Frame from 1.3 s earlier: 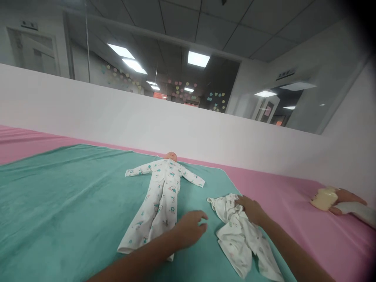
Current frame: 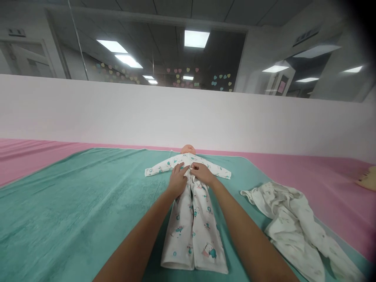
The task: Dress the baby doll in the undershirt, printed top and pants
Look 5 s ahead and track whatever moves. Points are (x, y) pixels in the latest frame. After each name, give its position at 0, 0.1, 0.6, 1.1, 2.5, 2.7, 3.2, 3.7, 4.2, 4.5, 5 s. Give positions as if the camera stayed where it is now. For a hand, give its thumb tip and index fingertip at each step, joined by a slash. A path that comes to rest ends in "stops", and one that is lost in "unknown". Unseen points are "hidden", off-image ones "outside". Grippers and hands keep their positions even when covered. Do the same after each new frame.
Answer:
left hand: (183, 178)/(189, 167) (183, 178)/(189, 167) (184, 177)/(189, 167) (184, 178)/(188, 168) (184, 162)/(186, 159) (185, 160)/(189, 158) stops
right hand: (193, 172)/(196, 172) (193, 171)/(195, 171) (191, 169)/(192, 169) (192, 167)/(193, 168) (189, 166)/(191, 161) (190, 163)/(191, 162) (191, 160)/(190, 162) stops

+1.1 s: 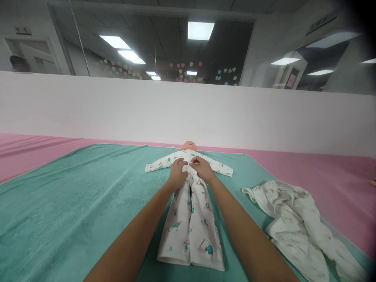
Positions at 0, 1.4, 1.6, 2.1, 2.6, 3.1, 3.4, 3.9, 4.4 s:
left hand: (184, 174)/(188, 165) (184, 158)/(186, 156) (186, 157)/(190, 154) stops
right hand: (192, 164)/(193, 165) (189, 162)/(191, 157) (191, 159)/(191, 158) (191, 156)/(190, 159) (193, 156)/(192, 158) (192, 156)/(191, 156) (191, 155)/(191, 157) (192, 156)/(192, 158) (194, 156)/(194, 157)

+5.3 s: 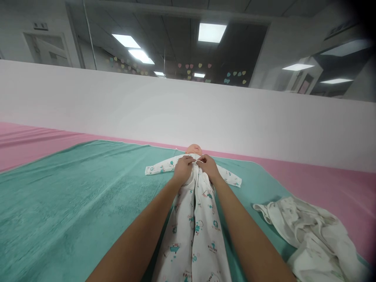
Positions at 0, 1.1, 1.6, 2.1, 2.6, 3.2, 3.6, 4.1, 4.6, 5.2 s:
white baby top with teal print: (194, 162) (195, 160) (194, 161) (195, 161) (203, 165) (192, 166) (176, 166) (169, 173) stops
right hand: (198, 162)/(199, 161) (196, 156)/(197, 157) (199, 154)/(196, 156) (201, 154)/(201, 157) (224, 168)/(224, 167) (227, 169)/(227, 165) (191, 161)/(191, 155) (175, 169)/(174, 161) (180, 167)/(175, 157) (188, 159)/(184, 152)

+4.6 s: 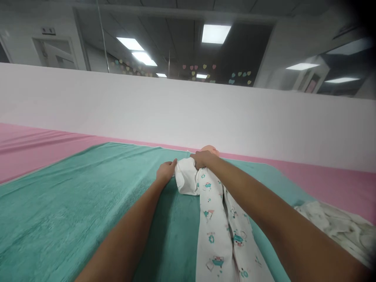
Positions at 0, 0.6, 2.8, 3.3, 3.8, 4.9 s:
white baby top with teal print: (187, 175) (191, 176) (231, 181) (225, 185) (221, 185) (235, 187)
white baby pants with teal print: (224, 227) (224, 227) (224, 227) (224, 227) (224, 227) (215, 222)
baby doll in white undershirt: (207, 158) (211, 159) (213, 163) (205, 161) (196, 158) (216, 174)
left hand: (176, 160)/(175, 170) (162, 161)/(164, 169) (231, 178)/(231, 172) unknown
right hand: (197, 170)/(191, 160) (207, 162)/(201, 155) (267, 182)/(267, 180) (275, 182)/(277, 182) (274, 183)/(275, 182) (237, 175)/(234, 173)

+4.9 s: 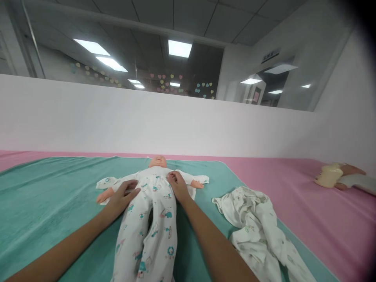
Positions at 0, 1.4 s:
white baby pants with teal print: (149, 225) outside
left hand: (138, 190)/(136, 184) (124, 219)/(114, 231)
right hand: (172, 176)/(172, 174) (159, 233)/(169, 219)

